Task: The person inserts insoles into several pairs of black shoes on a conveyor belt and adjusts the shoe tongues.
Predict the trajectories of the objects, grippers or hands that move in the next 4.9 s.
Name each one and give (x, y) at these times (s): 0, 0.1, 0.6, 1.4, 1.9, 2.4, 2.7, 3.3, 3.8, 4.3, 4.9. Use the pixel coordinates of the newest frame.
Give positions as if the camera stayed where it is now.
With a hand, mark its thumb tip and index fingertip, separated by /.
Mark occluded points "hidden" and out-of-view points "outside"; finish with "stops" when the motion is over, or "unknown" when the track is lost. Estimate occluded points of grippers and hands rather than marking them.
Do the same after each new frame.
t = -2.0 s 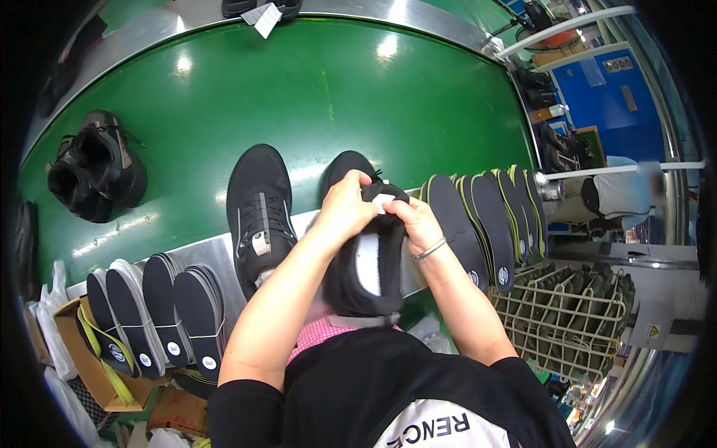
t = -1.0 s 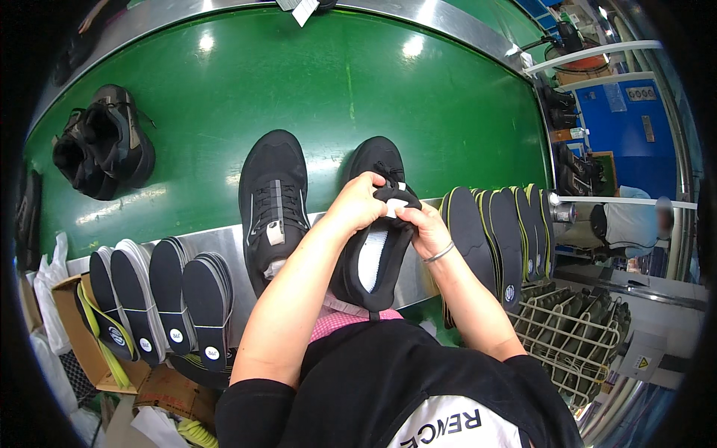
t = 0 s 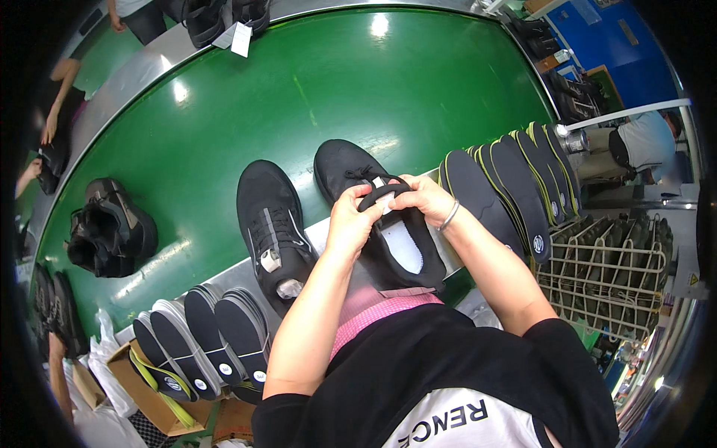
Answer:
black sneaker with hang tag: (379, 215) (379, 214) (379, 216) (444, 263) (442, 266) (443, 265) (444, 264) (444, 264) (417, 242) (384, 218) (378, 223)
left hand: (384, 206)/(368, 189) (384, 206)/(368, 188) (382, 207)/(368, 187) (437, 227)/(429, 204) (432, 229)/(426, 206) (431, 229)/(424, 204) (431, 229)/(425, 203) (431, 230)/(425, 203) (419, 215)/(417, 198) (400, 276)/(360, 255) (395, 282)/(369, 269)
right hand: (393, 205)/(384, 194) (394, 204)/(384, 194) (392, 203)/(382, 195) (445, 208)/(431, 209) (441, 223)/(432, 218) (439, 225)/(431, 215) (440, 226)/(432, 214) (440, 228)/(430, 215) (435, 219)/(426, 199) (419, 251)/(418, 217) (415, 258)/(411, 224)

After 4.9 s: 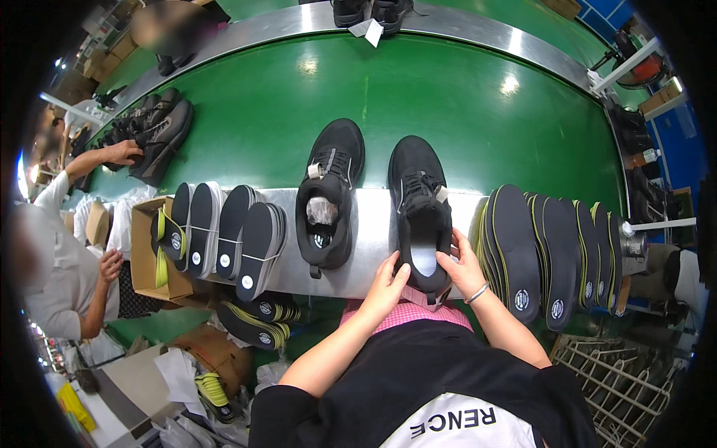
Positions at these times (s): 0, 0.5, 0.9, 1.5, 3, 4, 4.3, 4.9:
black sneaker with hang tag: (420, 213) (406, 209) (407, 203) (389, 209) (440, 13) (414, 9) (422, 10) (456, 86)
black sneaker with hang tag: (391, 13) (391, 13) (391, 13) (391, 13) (391, 13) (391, 13) (388, 4) (398, 89)
left hand: (409, 267)/(395, 251) (399, 286)/(383, 271) (373, 303)/(364, 294) (297, 349)/(299, 343) (314, 274)/(312, 269) (336, 211)/(335, 210) (336, 208)/(335, 207) (335, 230)/(332, 225)
right hand: (437, 256)/(449, 229) (431, 248)/(425, 235) (451, 233)/(453, 212) (378, 269)/(380, 241) (425, 31)/(430, 26) (403, 22)/(404, 11) (391, 27)/(400, 17) (447, 140)/(442, 120)

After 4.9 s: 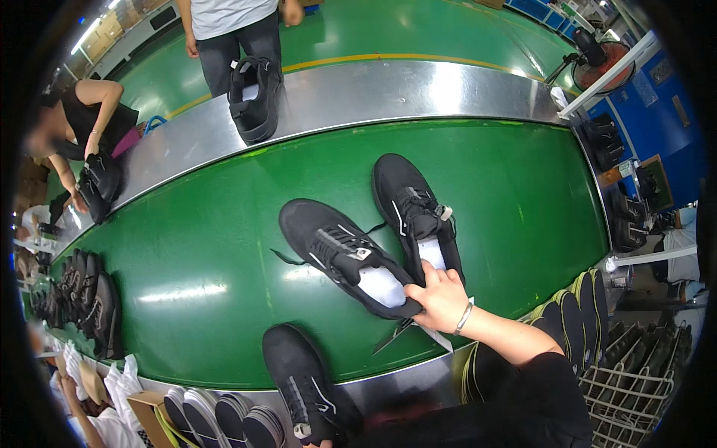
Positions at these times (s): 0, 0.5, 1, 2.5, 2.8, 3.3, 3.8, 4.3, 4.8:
black sneaker with hang tag: (418, 222) (426, 225) (422, 235) (373, 77) (389, 101) (413, 339) (420, 389) (459, 426) (451, 429)
black sneaker with paper stuffing: (306, 386) (307, 394) (308, 389) (304, 369) (306, 373) (310, 393) stops
black sneaker with hang tag: (345, 258) (371, 247) (362, 251) (324, 92) (325, 100) stops
left hand: (325, 417)/(320, 405) (330, 437)/(322, 424) (328, 439)/(322, 425) (326, 428)/(314, 411) (329, 432)/(318, 415) (340, 445)/(304, 445) (414, 399)/(418, 388) (454, 416)/(459, 398) (441, 424)/(448, 403)
right hand: (418, 316)/(408, 293) (404, 327)/(417, 301) (459, 305)/(470, 271) (340, 135)/(345, 107) (391, 142)/(396, 123) (415, 408)/(423, 391) (427, 420)/(450, 387) (468, 416)/(465, 402) (454, 418)/(454, 405)

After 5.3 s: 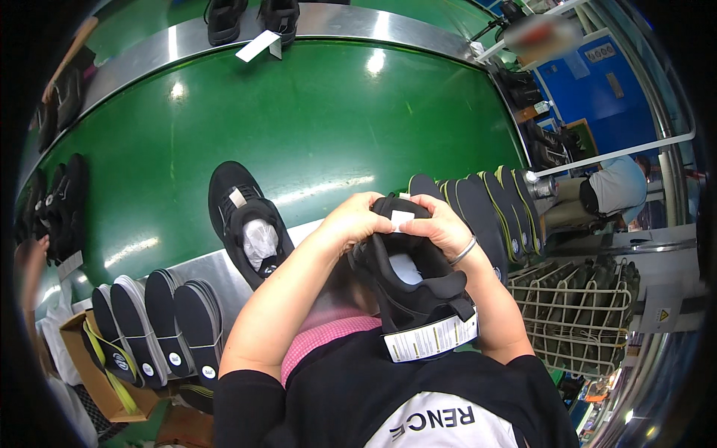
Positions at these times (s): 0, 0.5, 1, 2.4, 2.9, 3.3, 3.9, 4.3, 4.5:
black sneaker with hang tag: (412, 271) (412, 271) (412, 273) (412, 273) (412, 273) (411, 275) (413, 271) (357, 228) (352, 236)
black sneaker with paper stuffing: (249, 226) (249, 226) (249, 226) (249, 226) (249, 226) (249, 226) (249, 226) (252, 237) (274, 241)
left hand: (394, 228)/(396, 214) (393, 229)/(396, 213) (394, 229)/(396, 215) (394, 231)/(394, 211) (394, 230)/(395, 212) (392, 231)/(394, 213) (387, 213)/(371, 187) (249, 228)/(237, 205) (261, 222)/(262, 213)
right hand: (403, 225)/(400, 206) (404, 226)/(399, 205) (405, 227)/(401, 205) (405, 228)/(399, 204) (404, 228)/(399, 205) (404, 229)/(399, 206) (410, 220)/(406, 195) (389, 233)/(374, 216) (340, 245)/(324, 207)

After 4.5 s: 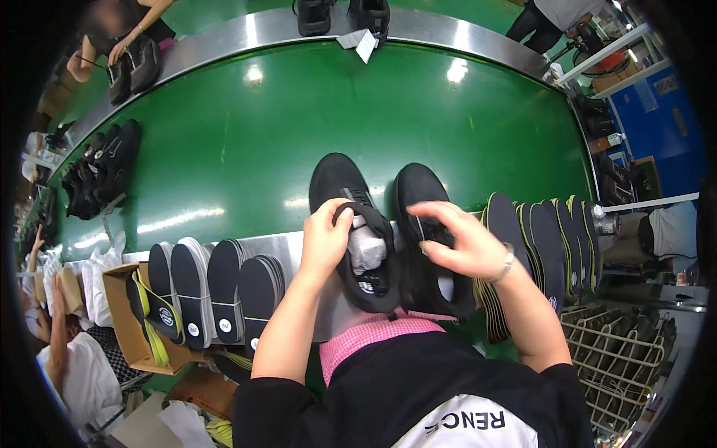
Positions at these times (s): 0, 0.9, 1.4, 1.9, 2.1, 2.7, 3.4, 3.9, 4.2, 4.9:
black sneaker with paper stuffing: (355, 233) (366, 244) (366, 246) (366, 245) (366, 245) (365, 244) (365, 245) (366, 243) (367, 237) (367, 237)
left hand: (349, 213)/(351, 204) (369, 228)/(360, 205) (371, 229)/(362, 205) (370, 231)/(362, 206) (374, 238)/(363, 205) (374, 238)/(362, 203) (375, 238)/(364, 203) (374, 239)/(363, 206) (436, 275)/(437, 235) (438, 236)/(430, 208)
right hand: (425, 248)/(417, 209) (382, 234)/(381, 225) (384, 236)/(382, 224) (384, 236)/(382, 223) (385, 237)/(381, 223) (383, 237)/(379, 222) (381, 238)/(379, 221) (383, 238)/(382, 221) (465, 260)/(458, 212) (446, 227)/(443, 220)

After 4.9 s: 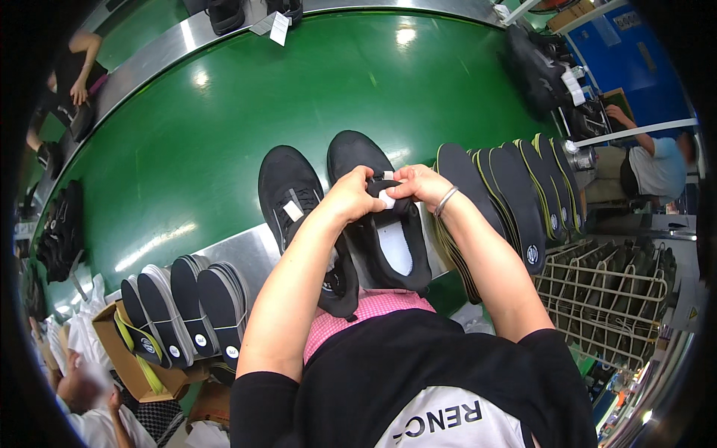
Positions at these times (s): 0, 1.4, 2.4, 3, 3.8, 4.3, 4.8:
black sneaker with hang tag: (379, 209) (378, 210) (369, 184) outside outside stops
black sneaker with paper stuffing: (305, 227) (305, 227) (309, 216) (351, 3) outside outside outside
left hand: (382, 205)/(370, 176) (381, 206)/(372, 176) (274, 212)/(282, 199) (300, 222)/(285, 209) (293, 228)/(283, 216) (292, 235)/(279, 224) (290, 224)/(278, 214)
right hand: (388, 193)/(386, 186) (387, 206)/(388, 181) (351, 266)/(377, 239) (386, 8)/(400, 3) (335, 18)/outside (368, 5)/outside (486, 21)/(487, 18)

